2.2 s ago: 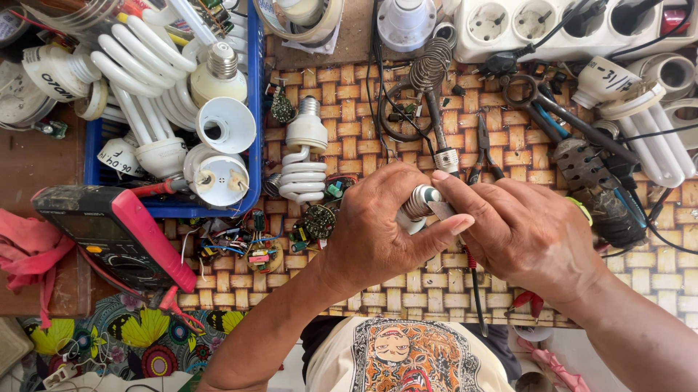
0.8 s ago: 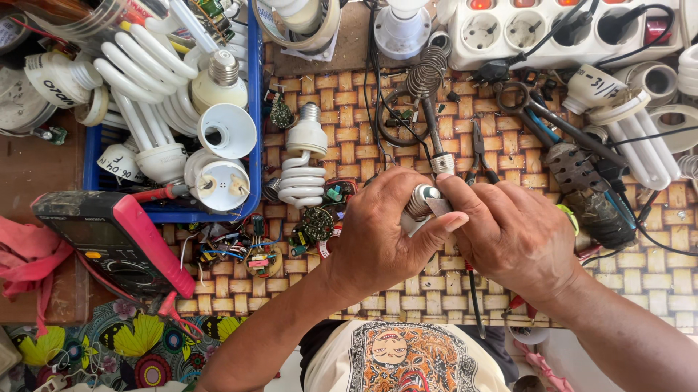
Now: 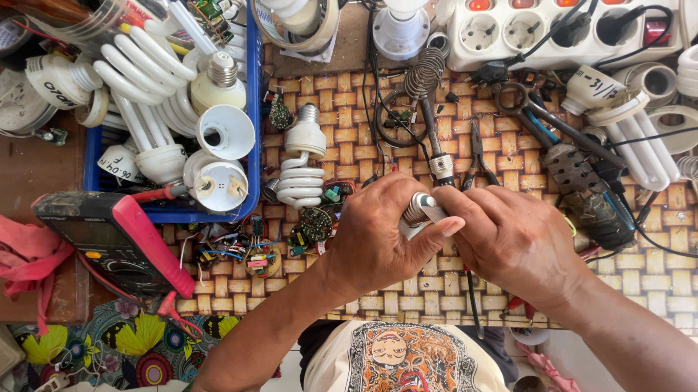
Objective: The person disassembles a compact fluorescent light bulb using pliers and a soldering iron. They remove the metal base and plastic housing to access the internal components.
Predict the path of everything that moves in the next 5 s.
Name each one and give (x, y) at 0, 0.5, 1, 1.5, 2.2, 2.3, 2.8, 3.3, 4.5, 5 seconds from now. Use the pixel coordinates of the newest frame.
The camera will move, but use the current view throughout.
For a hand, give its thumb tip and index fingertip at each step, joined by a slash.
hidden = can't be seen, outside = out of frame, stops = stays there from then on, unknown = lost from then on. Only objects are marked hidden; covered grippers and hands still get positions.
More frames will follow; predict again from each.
white U-tube fluorescent bulb: (412, 222) (411, 215) (403, 201) (402, 232) (418, 243) (415, 238) (395, 213) (392, 209) stops
metal screw base: (420, 207) (419, 200) (411, 183) (419, 179) (443, 182) (442, 182) (410, 170) (406, 166) (402, 165) (400, 162)
lime green utility knife: (507, 218) (492, 219) hidden hidden (559, 266) (588, 248) (583, 204) (566, 226) (537, 207) (550, 242)
left hand: (456, 226)/(427, 202) (447, 215)/(425, 203) (440, 188)/(422, 191) (447, 179)/(440, 197) (476, 193)/(463, 197) (484, 208)/(460, 190) (441, 215)/(423, 180) (431, 208)/(419, 173) (433, 199)/(418, 173) (432, 194)/(417, 175)
right hand: (457, 212)/(440, 192) (452, 201)/(433, 166) (445, 199)/(418, 163) (462, 192)/(427, 162) (462, 175)/(445, 148) (500, 153)/(475, 122) (499, 138)/(510, 129) (475, 150)/(493, 125) (478, 139)/(512, 121) (505, 136)/(536, 121)

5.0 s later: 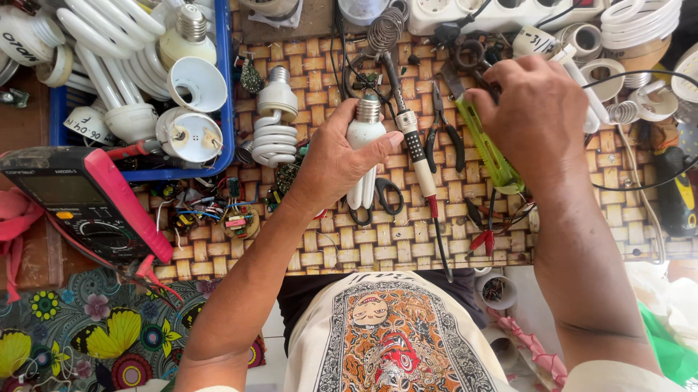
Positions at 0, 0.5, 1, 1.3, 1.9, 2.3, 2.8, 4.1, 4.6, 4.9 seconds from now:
white U-tube fluorescent bulb: (364, 150) (367, 152) (369, 147) (359, 141) (378, 129) (385, 119) (360, 138) (363, 138) (370, 143) (384, 129)
metal screw base: (369, 109) (376, 110) (383, 101) (377, 98) (393, 104) (406, 94) hidden hidden hidden (402, 96)
dark metal ring-jaw crimping tongs: (489, 71) (493, 79) (521, 58) (476, 76) (434, 110) (434, 112) (416, 107) (412, 108) (407, 122) (407, 112)
left hand: (398, 137)/(385, 122) (404, 142)/(388, 122) (407, 132)/(396, 116) (404, 135)/(383, 110) (408, 142)/(386, 95) (421, 140)/(402, 97) (411, 142)/(396, 122) (405, 145)/(416, 113) (408, 161)/(397, 152) (414, 125)/(390, 99)
right hand: (463, 91)/(490, 75) (491, 88)/(499, 82) (515, 54)/(513, 62) (454, 111)/(458, 86) (447, 128)/(420, 109) (449, 127)/(426, 111) (440, 116)/(417, 105) (433, 110)/(423, 85) (430, 119)/(413, 90) (429, 112)/(418, 79)

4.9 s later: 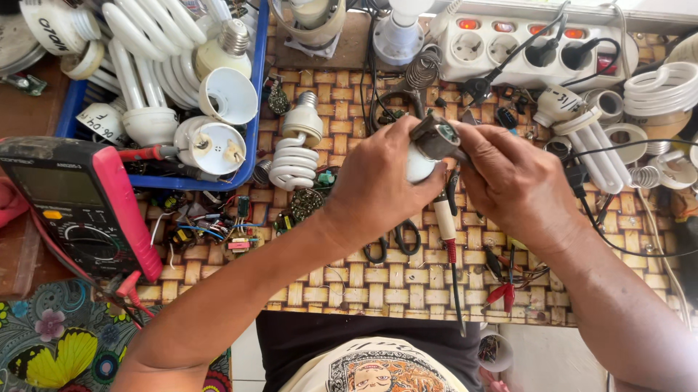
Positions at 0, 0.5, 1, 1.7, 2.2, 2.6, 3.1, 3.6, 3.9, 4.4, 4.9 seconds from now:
white U-tube fluorescent bulb: (417, 166) (409, 159) (391, 186) (412, 162) (411, 171) (398, 184) (400, 176) (388, 163) (389, 162) (398, 158) (404, 170)
metal screw base: (438, 135) (437, 138) (427, 149) (440, 139) (442, 145) (439, 154) (441, 147) (428, 117) (428, 122) (434, 136) (435, 156)
dark metal ring-jaw crimping tongs: (453, 150) (450, 155) (439, 165) (452, 156) (457, 161) (464, 161) (475, 152) (551, 86) (477, 140) (478, 120) (478, 120)
left hand: (448, 165)/(426, 137) (447, 177)/(450, 155) (436, 195)/(423, 189) (452, 181)/(449, 160) (441, 200)/(447, 177) (445, 189)/(450, 175) (445, 187)/(456, 172) (432, 150)/(432, 138) (437, 156)/(429, 139) (440, 175)/(432, 160) (438, 189)/(449, 162)
right hand: (461, 155)/(456, 122) (461, 160)/(449, 131) (451, 170)/(442, 138) (461, 161)/(452, 130) (457, 161)/(453, 131) (468, 158)/(463, 124) (481, 156)/(479, 125) (527, 118)/(526, 120) (475, 152)/(488, 117) (487, 122)/(492, 100) (430, 168)/(425, 146)

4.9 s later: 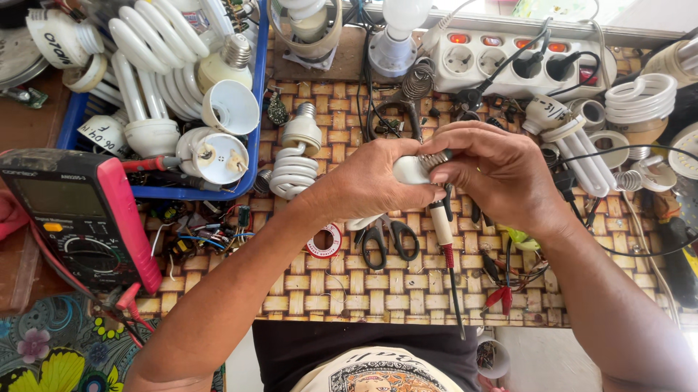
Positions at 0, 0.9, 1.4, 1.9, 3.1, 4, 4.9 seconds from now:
white U-tube fluorescent bulb: (404, 176) (409, 194) (415, 200) (413, 205) (406, 202) (406, 199) (396, 191)
metal screw base: (434, 162) (447, 179) (454, 190) (450, 188) (447, 185) (440, 181) (427, 166)
left hand: (438, 194)/(446, 168) (453, 216)/(459, 186) (460, 213)/(462, 207) (456, 199)/(458, 205) (450, 202)/(456, 191) (442, 196)/(456, 181) (428, 182)/(437, 167)
right hand: (430, 174)/(425, 153) (444, 197)/(437, 163) (453, 223)/(443, 173) (453, 205)/(439, 179) (441, 209)/(434, 167) (489, 176)/(488, 138) (471, 173)/(482, 182)

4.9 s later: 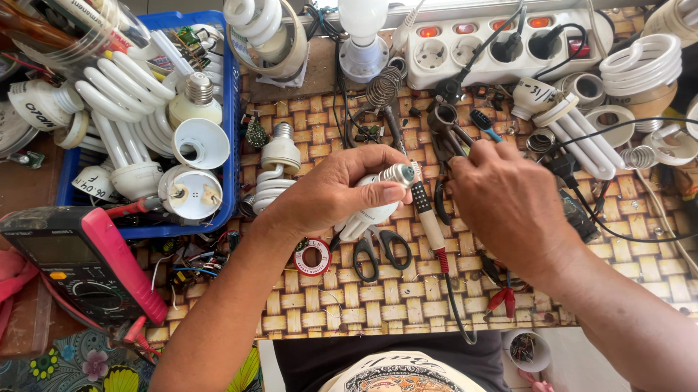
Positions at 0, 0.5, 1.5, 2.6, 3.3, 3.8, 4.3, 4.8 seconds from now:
white U-tube fluorescent bulb: (371, 205) (370, 215) (360, 187) (369, 178) (358, 208) (359, 209) (358, 210) (354, 203)
metal screw base: (399, 175) (394, 194) (378, 155) (379, 155) (371, 155) (376, 163) (374, 156) (368, 147)
black-handled needle-nose pliers: (443, 180) (474, 136) (463, 161) (453, 162) (436, 159) (441, 162) (433, 162) (433, 156)
left hand: (400, 193)/(412, 175) (404, 211)/(417, 194) (399, 171)/(407, 154) (404, 167)/(404, 143) (391, 160)/(409, 165) (384, 158)/(410, 171) (376, 148)/(406, 165) (374, 139)/(402, 158)
right hand: (457, 172)/(472, 180) (482, 153)/(485, 143) (455, 173)/(464, 172) (448, 170)/(484, 183) (427, 165)/(454, 180) (432, 167)/(450, 179) (433, 168)/(463, 188) (428, 160)/(469, 198)

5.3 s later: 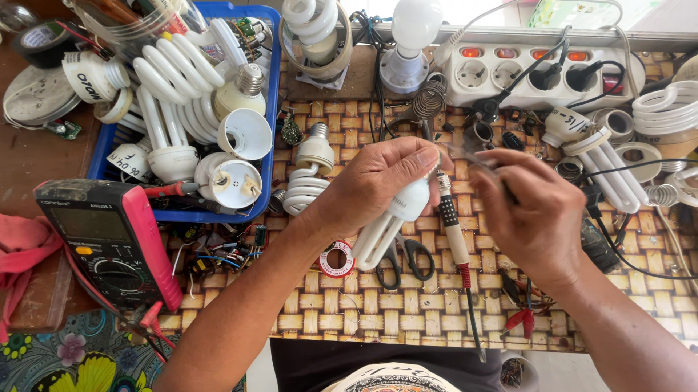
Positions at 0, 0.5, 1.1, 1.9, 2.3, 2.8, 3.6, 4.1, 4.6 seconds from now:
white U-tube fluorescent bulb: (397, 212) (412, 244) (414, 246) (418, 238) (420, 238) (413, 234) (420, 250) (407, 185) (403, 180)
metal screw base: (433, 161) (449, 188) (519, 151) (547, 153) stops
black-handled needle-nose pliers: (489, 171) (500, 171) (555, 128) (462, 222) (462, 215) (490, 206) (466, 203) (471, 192) (465, 192)
left hand: (434, 158)/(448, 174) (463, 205)/(474, 187) (457, 194)/(461, 202) (454, 248)/(471, 201) (448, 252)/(471, 206) (446, 244)/(461, 196) (450, 258)/(465, 219) (444, 193)/(434, 172) (432, 172)/(425, 162)
right hand: (477, 173)/(485, 203) (465, 219)/(466, 186) (505, 174)/(536, 134) (459, 228)/(460, 219) (450, 227)/(459, 219) (472, 219)/(481, 205) (459, 220)/(463, 210) (468, 205)/(475, 202) (466, 208)/(471, 201)

